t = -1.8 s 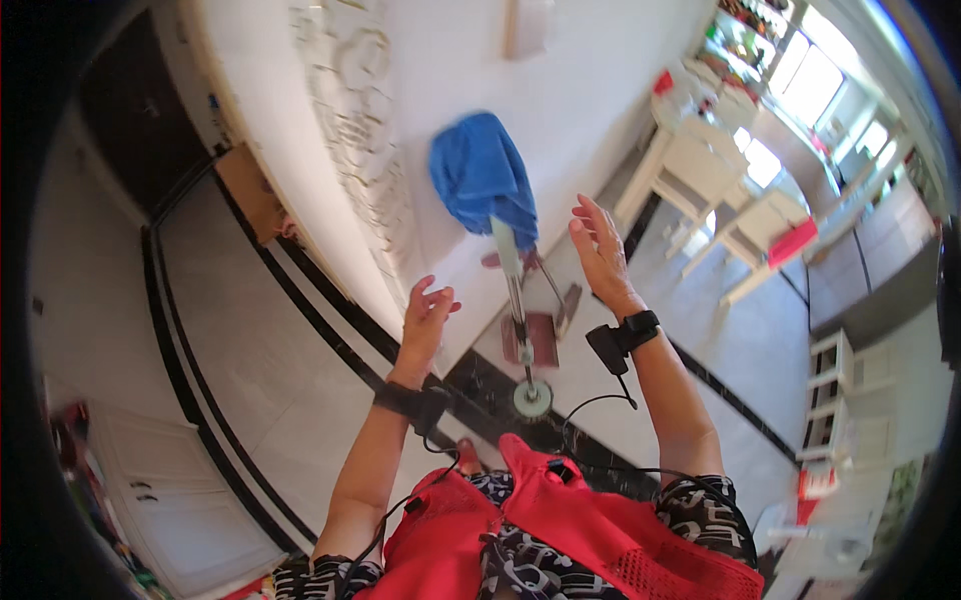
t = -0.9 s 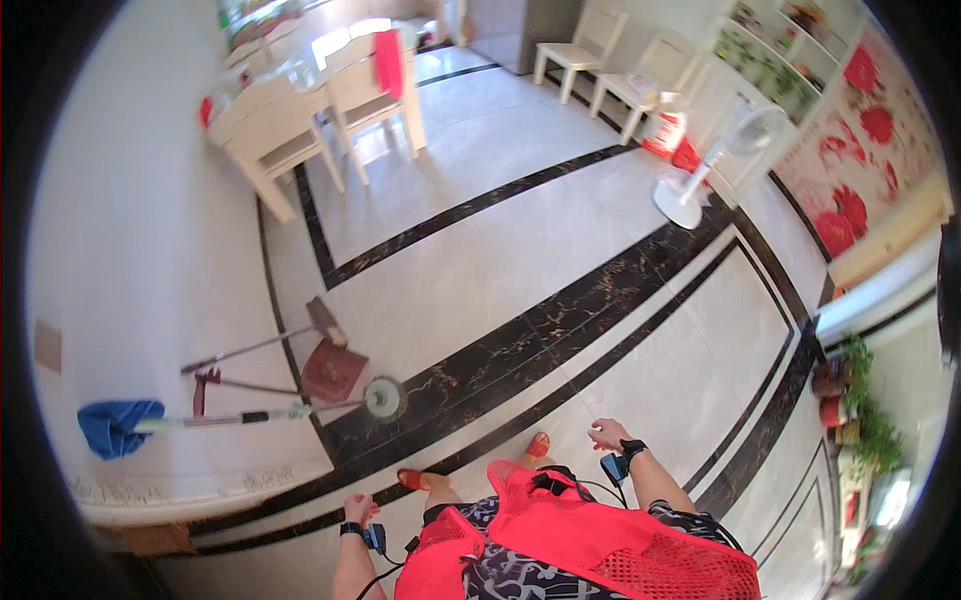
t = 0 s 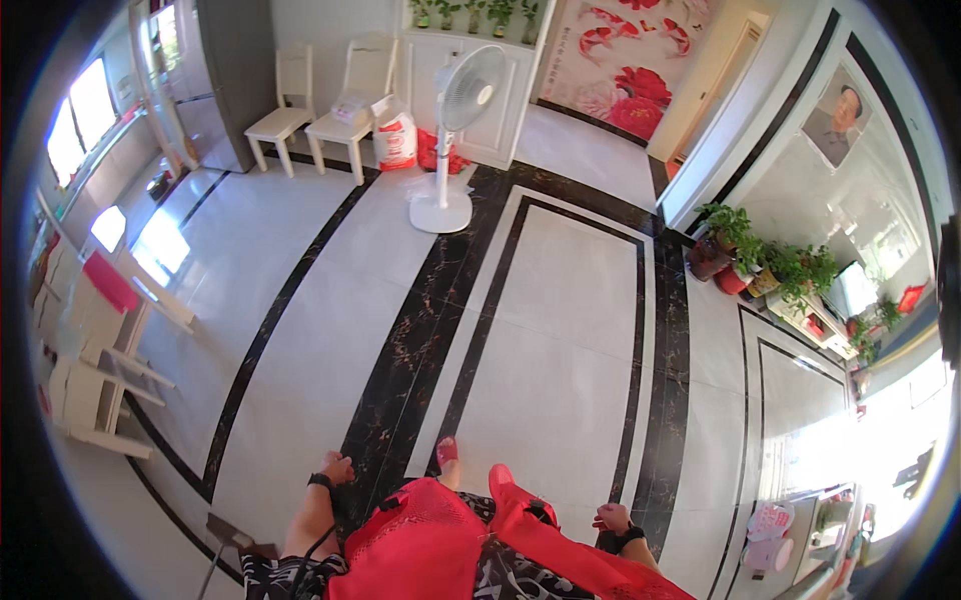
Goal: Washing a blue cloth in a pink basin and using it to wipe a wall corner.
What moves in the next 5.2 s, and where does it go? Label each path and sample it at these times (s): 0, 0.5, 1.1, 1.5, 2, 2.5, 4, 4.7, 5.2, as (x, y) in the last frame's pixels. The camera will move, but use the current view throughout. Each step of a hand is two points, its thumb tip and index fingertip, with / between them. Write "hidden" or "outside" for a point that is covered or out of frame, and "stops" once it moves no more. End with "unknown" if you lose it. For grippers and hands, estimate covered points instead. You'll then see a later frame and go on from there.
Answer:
left hand: (349, 459)/(342, 455) (447, 340)/(443, 338) (444, 247)/(437, 251) (451, 207)/(449, 213) (523, 148)/(521, 152) (516, 143)/(513, 149) (500, 93)/(499, 99) (491, 62)/(489, 66) (467, 67)/(467, 70)
right hand: (599, 509)/(595, 511) (593, 512)/(590, 515) (602, 261)/(601, 264) (613, 257)/(613, 262) (623, 235)/(622, 241) (606, 141)/(604, 144) (558, 82)/(557, 85) (534, 45)/(529, 52) (524, 42)/(521, 48)

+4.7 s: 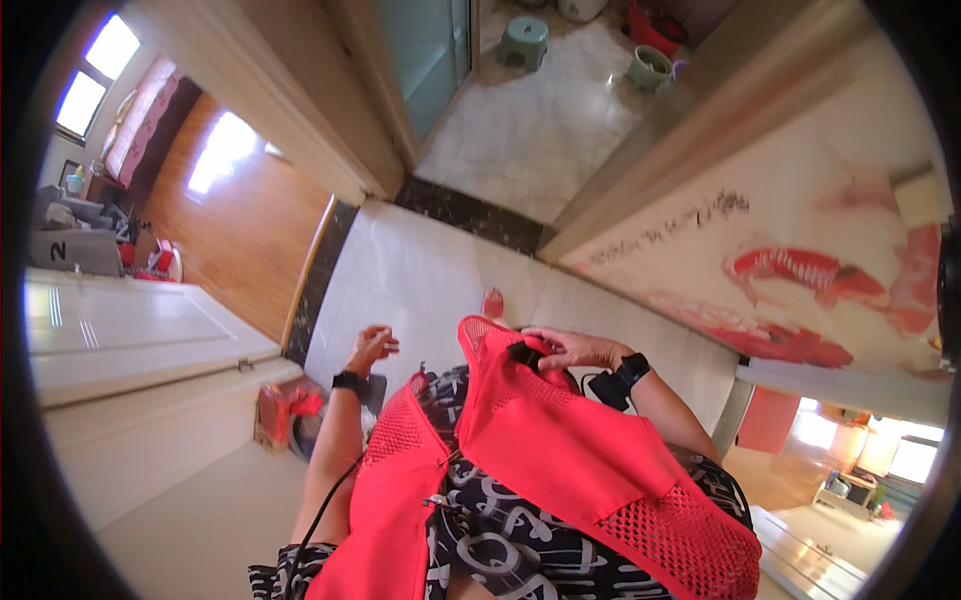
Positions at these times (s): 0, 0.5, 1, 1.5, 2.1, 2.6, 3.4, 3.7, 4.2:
left hand: (389, 329)/(391, 329) (344, 269)/(347, 278) (419, 121)/(420, 127) (453, 70)/(451, 76) (484, 33)/(483, 38) (514, 6)/(513, 10) outside outside outside
right hand: (540, 366)/(523, 339) (519, 215)/(512, 211) (512, 98)/(507, 116) (593, 64)/(579, 83) (621, 54)/(605, 67) (620, 41)/(610, 53) (644, 27)/(643, 40) (635, 47)/(634, 60) (644, 37)/(642, 48)

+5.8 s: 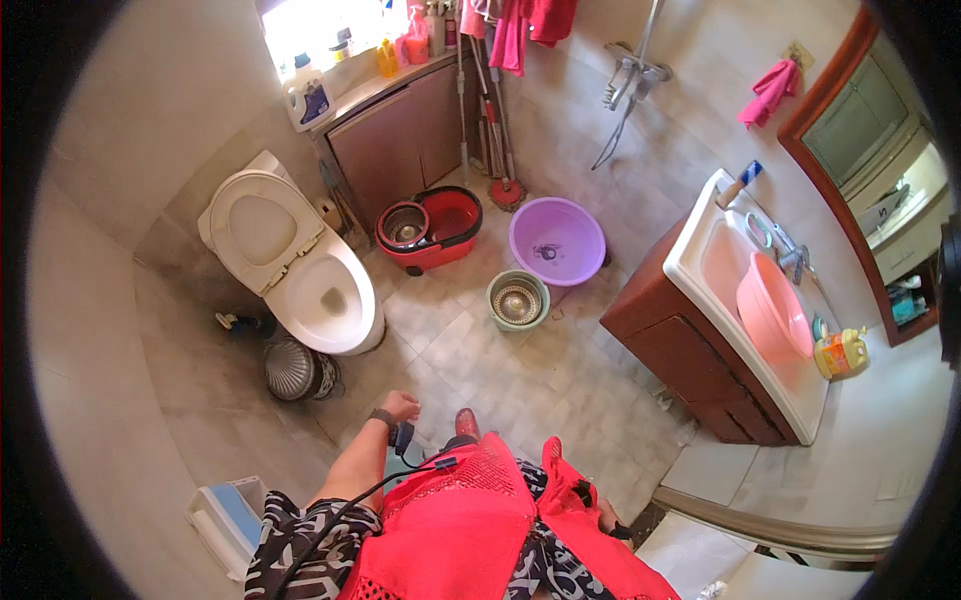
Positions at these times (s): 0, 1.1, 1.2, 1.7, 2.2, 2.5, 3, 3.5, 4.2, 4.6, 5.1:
left hand: (420, 406)/(418, 405) (523, 428)/(520, 428) (533, 420)/(528, 424) (604, 396)/(597, 401) (486, 420)/(484, 425) (443, 431)/(443, 433) (385, 356)/(387, 360) (373, 320)/(375, 323) (359, 265)/(362, 268) (337, 211)/(335, 214) (334, 211)/(332, 211)
right hand: (582, 498)/(573, 504) (589, 560)/(585, 557) (588, 562)/(584, 559) (582, 583)/(586, 574) (609, 557)/(602, 554) (627, 505)/(625, 511) (574, 411)/(576, 417) (566, 333)/(564, 339) (553, 302)/(556, 312) (541, 266)/(540, 275) (528, 261)/(530, 271)

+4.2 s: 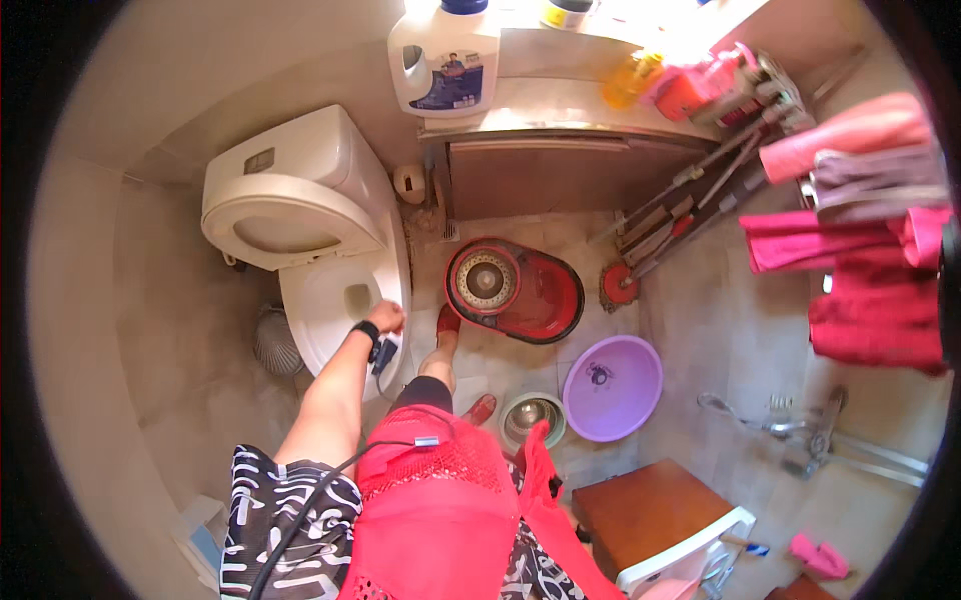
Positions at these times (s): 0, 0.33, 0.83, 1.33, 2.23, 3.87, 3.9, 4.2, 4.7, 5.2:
toilet brush with blue handle: (429, 192) (423, 193) (418, 199) (416, 257) (424, 355) (415, 206) (415, 206) hidden hidden hidden
left hand: (401, 319)/(403, 324) (422, 202)/(418, 202) (420, 195)/(419, 188) (411, 273)/(412, 266) (419, 342)/(419, 335) (400, 183)/(398, 188) (406, 189)/(400, 192) (454, 263)/(447, 261) (559, 470)/(555, 468) (565, 529)/(558, 529)
right hand: (545, 498)/(540, 504) (556, 499)/(549, 500) (552, 486)/(547, 488) (555, 476)/(552, 473) (455, 554)/(452, 551) (477, 524)/(476, 521) (473, 525)/(472, 521) (425, 544)/(422, 540) (373, 567)/(369, 563) (346, 550)/(344, 547)

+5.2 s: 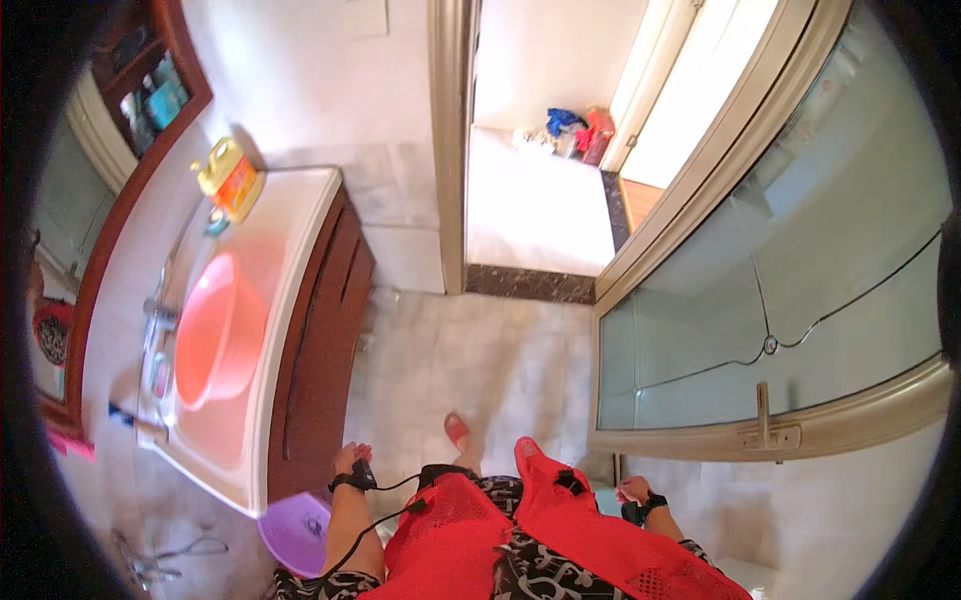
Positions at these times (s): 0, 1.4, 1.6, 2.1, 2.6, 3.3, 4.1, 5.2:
left hand: (348, 439)/(356, 443) (379, 375)/(384, 377) (370, 391)/(374, 392) (363, 376)/(366, 376) (359, 387)/(363, 386) (383, 414)/(385, 417) (379, 394)/(383, 393) (341, 270)/(343, 275)
right hand: (615, 488)/(614, 493) (551, 305)/(550, 312) (548, 296)/(547, 304) (544, 310)/(539, 317) (489, 154)/(495, 146) (430, 66)/(472, 28) (430, 63)/(467, 30) (439, 60)/(472, 28)

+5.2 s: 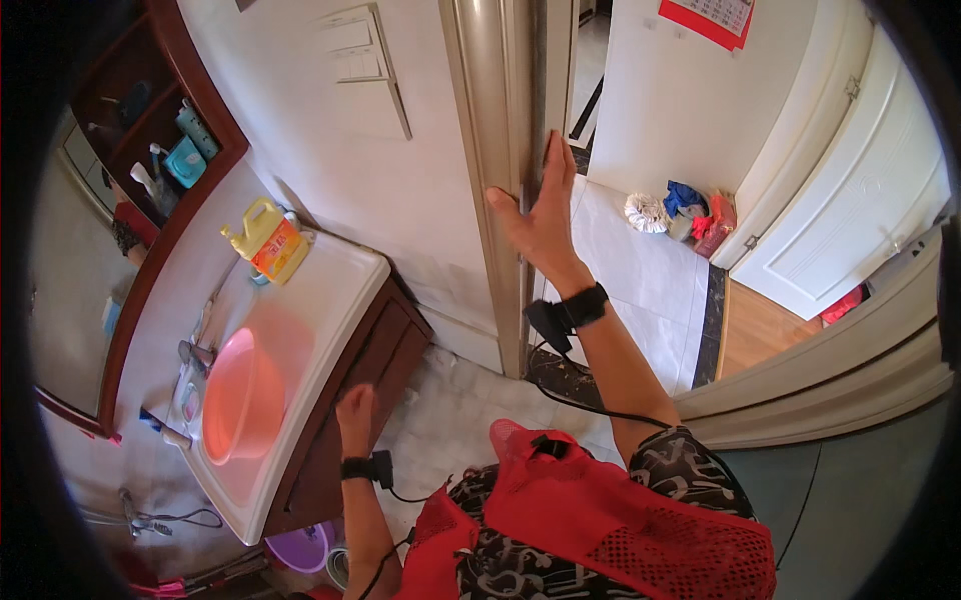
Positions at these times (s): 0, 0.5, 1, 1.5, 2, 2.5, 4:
left hand: (368, 390)/(371, 392) (500, 408)/(515, 382) (485, 421)/(499, 399) (487, 406)/(489, 391) (496, 436)/(512, 418) (498, 447)/(517, 423) (452, 521)/(478, 477)
right hand: (501, 192)/(562, 137) (414, 350)/(407, 341) (406, 425)/(397, 422) (405, 442)/(395, 443) (400, 422)/(392, 425) (412, 421)/(407, 425) (541, 496)/(497, 477)

